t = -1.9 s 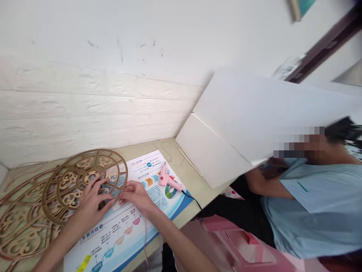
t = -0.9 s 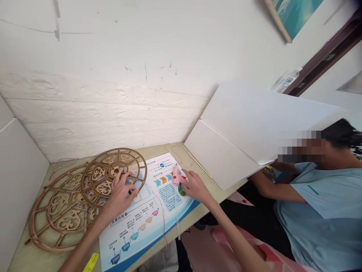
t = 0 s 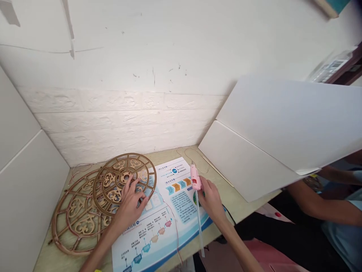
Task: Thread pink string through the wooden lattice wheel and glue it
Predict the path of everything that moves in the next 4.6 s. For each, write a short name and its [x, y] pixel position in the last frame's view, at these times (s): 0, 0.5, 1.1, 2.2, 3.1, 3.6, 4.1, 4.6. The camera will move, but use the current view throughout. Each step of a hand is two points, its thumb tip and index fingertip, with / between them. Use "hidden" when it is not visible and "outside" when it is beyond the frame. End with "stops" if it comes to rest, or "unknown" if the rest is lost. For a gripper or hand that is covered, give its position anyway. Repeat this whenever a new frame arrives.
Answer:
pink hot glue gun: [196, 180] [169, 175] [165, 179] [178, 181] [173, 194] stops
pink string: [175, 221] [174, 227] [175, 239] [175, 226] [177, 232] [176, 229] stops
right hand: [199, 187]/[194, 179] [162, 181]/[170, 170] [155, 185]/[169, 176] [175, 188]/[173, 191] [172, 200]/[172, 207] stops

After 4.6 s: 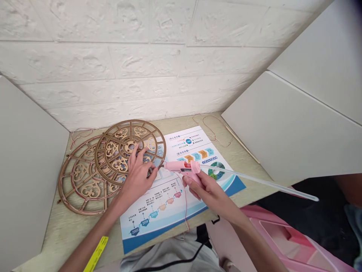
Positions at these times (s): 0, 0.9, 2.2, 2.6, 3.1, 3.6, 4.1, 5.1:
right hand: [186, 176]/[186, 183] [184, 176]/[191, 186] [184, 177]/[193, 187] [187, 178]/[183, 185] [182, 175]/[189, 184] stops

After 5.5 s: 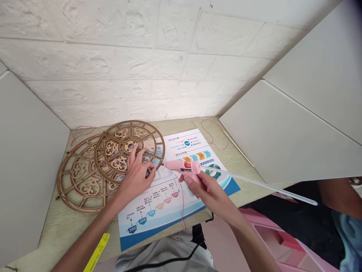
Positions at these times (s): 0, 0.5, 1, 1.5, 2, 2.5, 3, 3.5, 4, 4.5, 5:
pink hot glue gun: [186, 168] [190, 167] [205, 166] [187, 169] [220, 159] [211, 148] [199, 155] [202, 158] stops
pink string: [183, 200] [183, 200] [183, 201] [183, 200] [183, 200] [183, 195] [183, 195] [183, 194] [177, 199] [175, 201] [177, 192]
right hand: [184, 176]/[190, 186] [187, 176]/[189, 186] [202, 177]/[192, 178] [184, 178]/[184, 186] [216, 166]/[205, 174] [217, 159]/[215, 146] [209, 161]/[207, 160] [218, 167]/[220, 165] [167, 162]/[167, 169] [159, 159]/[168, 165] [163, 152]/[170, 153]

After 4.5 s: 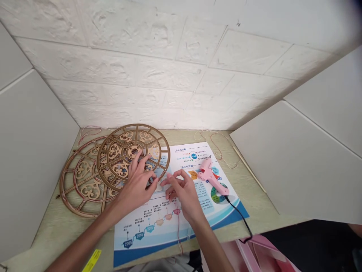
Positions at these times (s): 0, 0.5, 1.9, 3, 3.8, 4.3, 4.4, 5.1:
pink string: [178, 219] [181, 209] [179, 213] [177, 212] [183, 210] [183, 199] [181, 192] [172, 180]
right hand: [166, 171]/[174, 178] [170, 163]/[177, 165] [160, 174]/[169, 163] [160, 175]/[165, 162] [163, 173]/[165, 162] [165, 170]/[166, 160] stops

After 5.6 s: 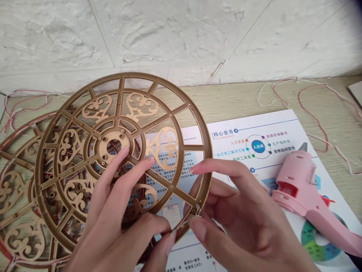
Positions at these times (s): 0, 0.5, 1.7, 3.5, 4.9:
pink string: [214, 264] [210, 263] outside outside outside
wooden lattice wheel: [114, 147] [113, 147] [100, 149] [103, 156] [107, 154]
left hand: [149, 224]/[160, 231] [150, 220]/[158, 229] [155, 216]/[156, 221] [155, 224]/[154, 231] [159, 227]/[158, 235]
right hand: [189, 212]/[188, 175] [193, 208]/[185, 169] [181, 235]/[174, 158] unknown

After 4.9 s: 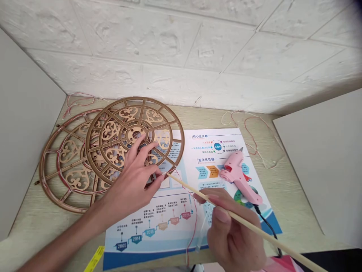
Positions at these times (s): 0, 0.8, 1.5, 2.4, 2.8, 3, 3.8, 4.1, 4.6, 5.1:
thin wooden stick: [240, 220] [243, 201] [247, 210] [230, 220] [241, 213] [241, 213] [240, 216] [242, 195] stops
right hand: [217, 207]/[207, 195] [197, 184]/[190, 185] [212, 197]/[207, 190] [199, 197]/[190, 195] [196, 190]/[190, 188] [198, 192]/[193, 188] [201, 193]/[193, 192] [198, 185]/[193, 184] [200, 184]/[194, 185] [203, 185]/[197, 184]

